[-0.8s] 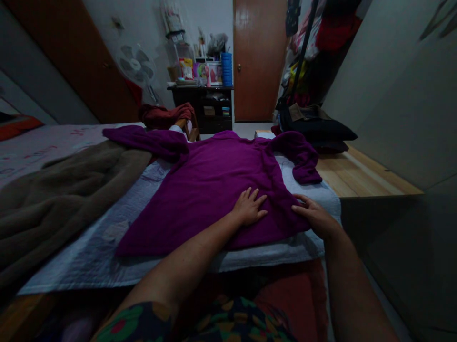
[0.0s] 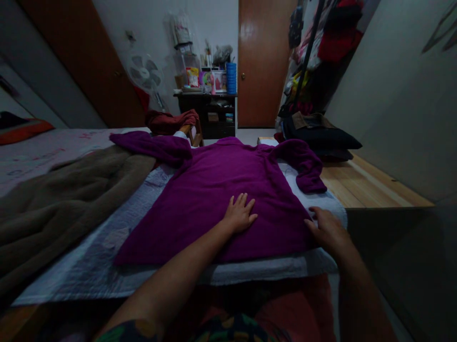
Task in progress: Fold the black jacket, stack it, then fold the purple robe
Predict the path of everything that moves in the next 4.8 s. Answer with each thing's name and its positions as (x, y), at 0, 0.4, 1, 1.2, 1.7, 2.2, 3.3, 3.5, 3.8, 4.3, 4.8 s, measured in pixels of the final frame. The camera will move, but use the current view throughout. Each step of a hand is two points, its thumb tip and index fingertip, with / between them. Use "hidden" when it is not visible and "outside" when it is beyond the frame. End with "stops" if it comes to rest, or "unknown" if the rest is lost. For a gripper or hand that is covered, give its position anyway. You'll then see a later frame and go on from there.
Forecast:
left hand: (257, 215)/(254, 200) (244, 207)/(243, 195) (216, 196)/(214, 186) (216, 195)/(213, 185) (215, 195)/(216, 188) (217, 186)/(214, 178) (207, 165)/(203, 161) (215, 166)/(206, 161) (229, 174)/(224, 168) (230, 175)/(229, 169) (235, 177)/(232, 169)
right hand: (303, 217)/(303, 209) (247, 206)/(243, 195) (222, 204)/(222, 193) (224, 195)/(225, 185) (221, 184)/(220, 180) (222, 184)/(220, 179) (223, 184)/(220, 178) (223, 183)/(220, 178) (234, 179)/(231, 177) (238, 179)/(245, 172) (239, 181)/(239, 173)

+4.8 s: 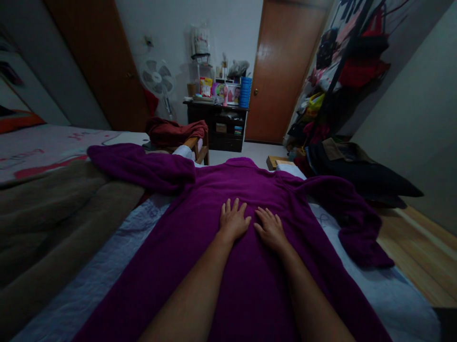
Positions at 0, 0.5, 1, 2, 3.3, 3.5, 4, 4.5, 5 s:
left hand: (250, 218)/(246, 204) (240, 210)/(236, 198) (235, 207)/(233, 197) stops
right hand: (256, 224)/(255, 211) (244, 210)/(241, 200) (252, 193)/(255, 186) (258, 175)/(259, 173) (258, 176)/(262, 173) (262, 176)/(263, 173) (243, 203)/(242, 194) (242, 207)/(241, 198) (243, 206)/(242, 198)

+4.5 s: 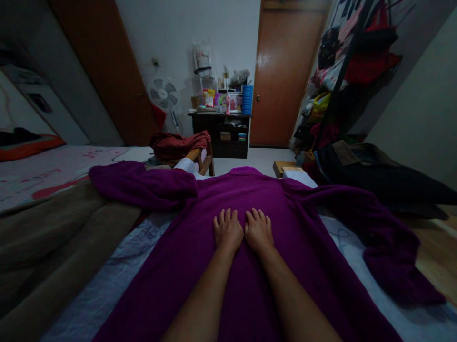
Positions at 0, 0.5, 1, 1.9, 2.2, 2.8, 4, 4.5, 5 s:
left hand: (237, 223)/(237, 211) (238, 223)/(236, 210) (232, 202)/(229, 194) (214, 186)/(213, 176) (208, 183)/(206, 178) (238, 187)/(239, 182) (221, 196)/(213, 188) (207, 188)/(203, 173) (205, 181)/(207, 176)

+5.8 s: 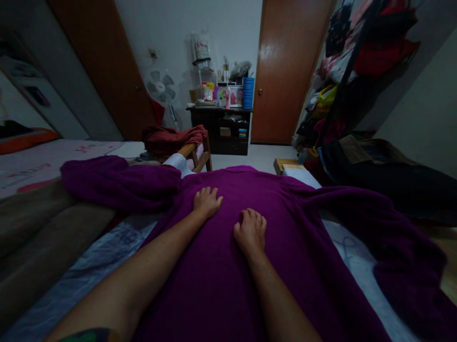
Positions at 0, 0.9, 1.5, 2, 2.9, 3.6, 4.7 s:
purple fleece robe: (240, 239) (240, 240) (240, 241) (241, 239) (242, 239) (240, 245) (237, 253)
left hand: (222, 197)/(217, 190) (198, 188)/(195, 172) (205, 185)/(204, 181) (205, 174)/(204, 172) (220, 188)/(214, 181) (215, 214)/(208, 200) (214, 260)/(210, 236)
right hand: (241, 223)/(241, 214) (241, 223)/(241, 213) (241, 223)/(241, 214) (241, 223)/(241, 213) (240, 223)/(241, 214) (237, 224)/(241, 209) (248, 219)/(259, 207)

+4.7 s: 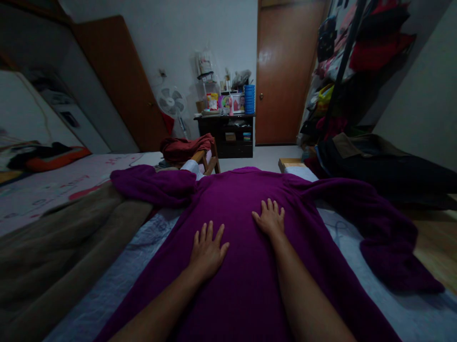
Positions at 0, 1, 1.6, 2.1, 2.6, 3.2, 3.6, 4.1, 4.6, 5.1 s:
purple fleece robe: (246, 239) (236, 267) (239, 258) (239, 261) (239, 265) (240, 270) (238, 278) (238, 275) (240, 273) (242, 276)
left hand: (227, 244)/(223, 226) (223, 246)/(220, 230) (223, 246)/(221, 229) (224, 245)/(221, 229) (202, 231)/(197, 219) (233, 278)/(227, 252) (226, 301)/(219, 268) stops
right hand: (254, 212)/(263, 202) (296, 227)/(295, 223) (317, 210)/(320, 208) (315, 219)/(325, 215) (324, 224)/(322, 218) (261, 271)/(267, 249) (269, 292)/(274, 265) (285, 254)/(293, 232) (280, 265)/(293, 247) (282, 295)/(291, 268)

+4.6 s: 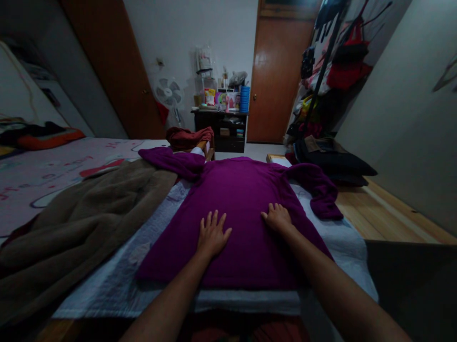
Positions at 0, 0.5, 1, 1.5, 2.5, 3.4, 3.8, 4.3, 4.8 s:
left hand: (230, 229)/(225, 215) (230, 229)/(225, 215) (230, 229)/(224, 215) (230, 229)/(224, 215) (228, 228)/(224, 216) (227, 228)/(224, 217) (245, 231)/(243, 217) (281, 209)/(280, 206) (291, 210)/(288, 203)
right hand: (263, 212)/(272, 205) (263, 226)/(270, 215) (263, 235)/(268, 223) (263, 235)/(268, 223) (265, 236)/(268, 225) (327, 209)/(336, 206) (321, 209)/(322, 202) (296, 199)/(289, 191) (310, 225)/(309, 217)

